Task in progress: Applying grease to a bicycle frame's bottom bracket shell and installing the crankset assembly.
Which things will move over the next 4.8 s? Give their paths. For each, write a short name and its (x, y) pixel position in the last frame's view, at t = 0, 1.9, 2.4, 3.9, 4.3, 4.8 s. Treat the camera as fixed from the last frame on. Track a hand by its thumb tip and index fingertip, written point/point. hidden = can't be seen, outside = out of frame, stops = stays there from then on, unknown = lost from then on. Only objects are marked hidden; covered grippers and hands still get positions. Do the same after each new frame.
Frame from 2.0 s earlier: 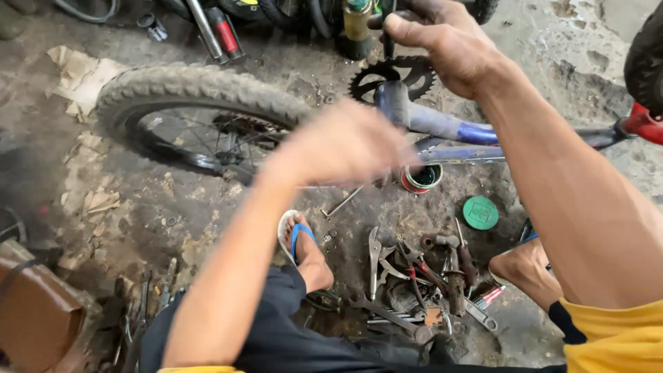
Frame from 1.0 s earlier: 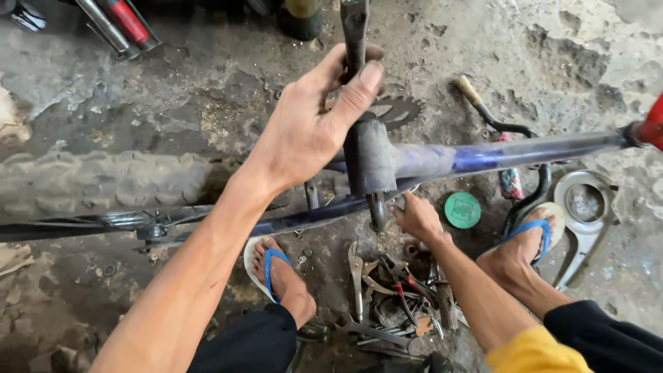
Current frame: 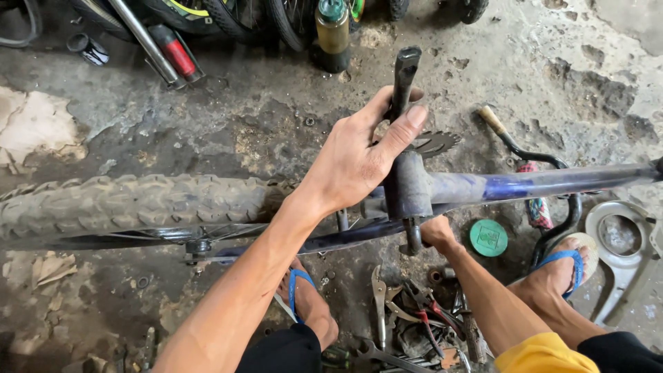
black one-piece crankset with chainring: (408, 140) (409, 145) (406, 152) (402, 161) (407, 159) (418, 155)
left hand: (420, 121)/(425, 109) (417, 125)/(425, 106) (421, 139)/(422, 109) (420, 150)/(421, 110) (425, 146)/(423, 112) (434, 151)/(430, 106)
right hand: (427, 232)/(425, 237) (436, 212)/(431, 215) (457, 225)/(456, 208) (439, 263)/(426, 223) (429, 272)/(429, 227) (414, 270)/(411, 246)

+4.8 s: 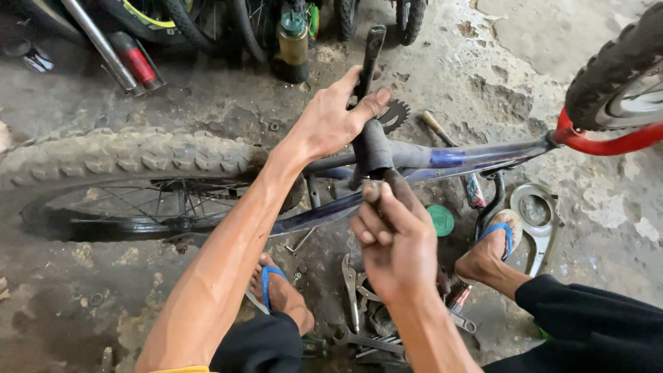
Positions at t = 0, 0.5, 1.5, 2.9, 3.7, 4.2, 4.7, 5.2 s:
left hand: (388, 99)/(379, 79) (385, 102)/(376, 81) (381, 97)/(374, 77) (379, 92)/(370, 90) (381, 100)/(371, 93) (380, 102)/(372, 96) (382, 101)/(374, 93) (387, 102)/(378, 93)
right hand: (384, 192)/(379, 177) (333, 216)/(373, 176) (390, 211)/(386, 171) (329, 212)/(362, 186) (419, 227)/(408, 207) (325, 201)/(365, 164) (339, 231)/(368, 186) (318, 215)/(362, 181)

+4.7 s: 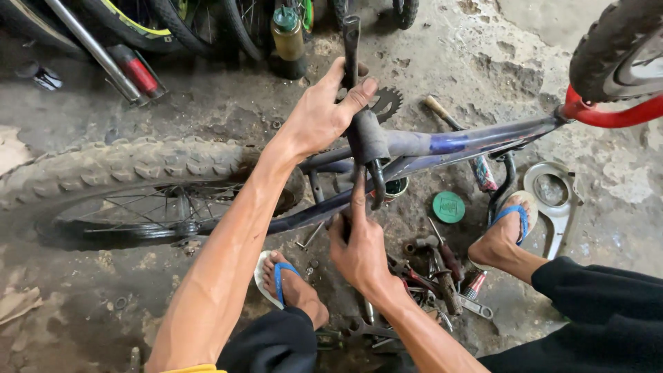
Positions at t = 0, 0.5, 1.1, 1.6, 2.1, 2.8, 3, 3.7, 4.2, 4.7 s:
black one-piece crankset with chainring: (365, 105) (367, 108) (368, 109) (370, 105) (377, 110) (373, 107) (371, 109) (367, 110) (366, 105) (373, 103)
round metal bearing cone ring: (409, 249) (409, 249) (409, 249) (406, 242) (403, 235) (400, 208) (401, 212) (406, 230) hidden hidden
left hand: (373, 88)/(365, 81) (378, 88)/(370, 80) (369, 99)/(367, 96) (377, 90)/(370, 76) (384, 91)/(376, 82) (382, 88)/(372, 78) (381, 88)/(371, 78) (382, 91)/(371, 85) (385, 87)/(372, 90) (376, 87)/(372, 80)
right hand: (341, 223)/(367, 175) (318, 209)/(359, 171) (429, 245)/(429, 237) (404, 257)/(404, 252) (395, 235)/(396, 233) (391, 210)/(395, 167) (389, 208)/(380, 174) (400, 234)/(394, 192) (376, 186)/(374, 162) (358, 179)/(368, 149)

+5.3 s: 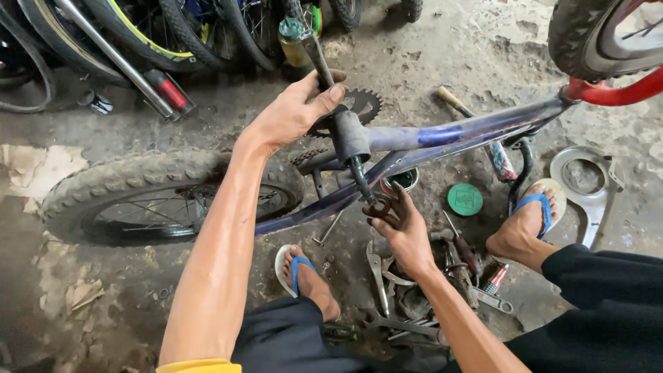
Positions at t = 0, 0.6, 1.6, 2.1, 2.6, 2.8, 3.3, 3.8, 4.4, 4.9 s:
round metal bearing cone ring: (377, 206) (368, 206) (363, 204) (359, 196) (353, 183) (351, 171) stops
right hand: (377, 225)/(389, 184) (369, 216)/(374, 188) (363, 220)/(361, 191) (357, 213)/(360, 178) (344, 197)/(362, 177) (344, 186)/(358, 172) (339, 185)/(372, 167) (346, 180)/(359, 173) (339, 183)/(369, 169) (341, 186)/(362, 173)

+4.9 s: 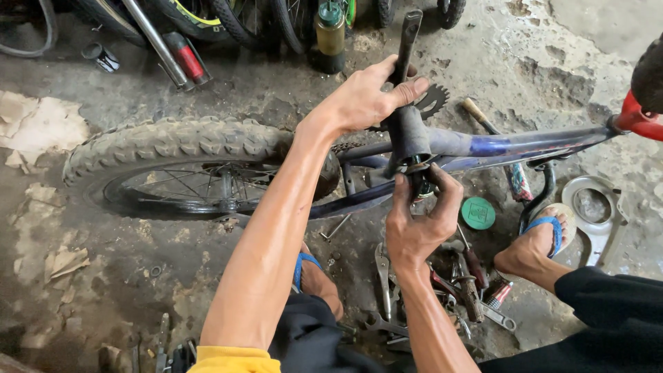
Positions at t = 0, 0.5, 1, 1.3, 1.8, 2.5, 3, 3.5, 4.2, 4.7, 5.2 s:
left hand: (422, 88)/(414, 82) (426, 89)/(417, 80) (425, 90)/(416, 82) (421, 89)/(414, 78) (423, 90)/(416, 83) (423, 86)/(415, 83) (429, 99)/(414, 81) (431, 96)/(415, 78) (431, 99)/(414, 90) stops

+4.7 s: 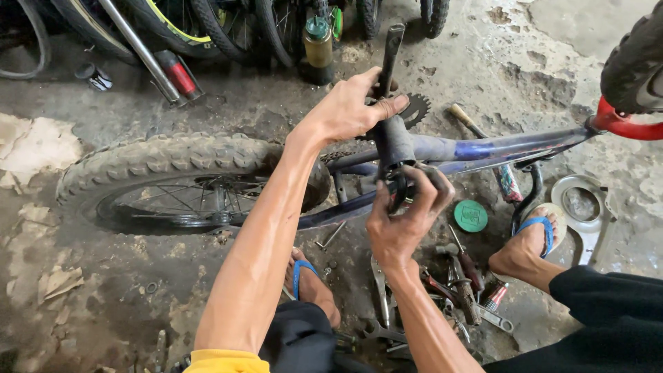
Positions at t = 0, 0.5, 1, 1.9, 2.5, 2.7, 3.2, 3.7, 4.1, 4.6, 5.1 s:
left hand: (404, 106)/(393, 92) (405, 107)/(392, 95) (405, 108)/(393, 94) (404, 104)/(390, 84) (402, 105)/(389, 88) (403, 106)/(390, 86) (404, 105)/(390, 81) (404, 104)/(386, 77) (401, 105)/(388, 81) (405, 106)/(389, 92) (404, 100)/(389, 80)

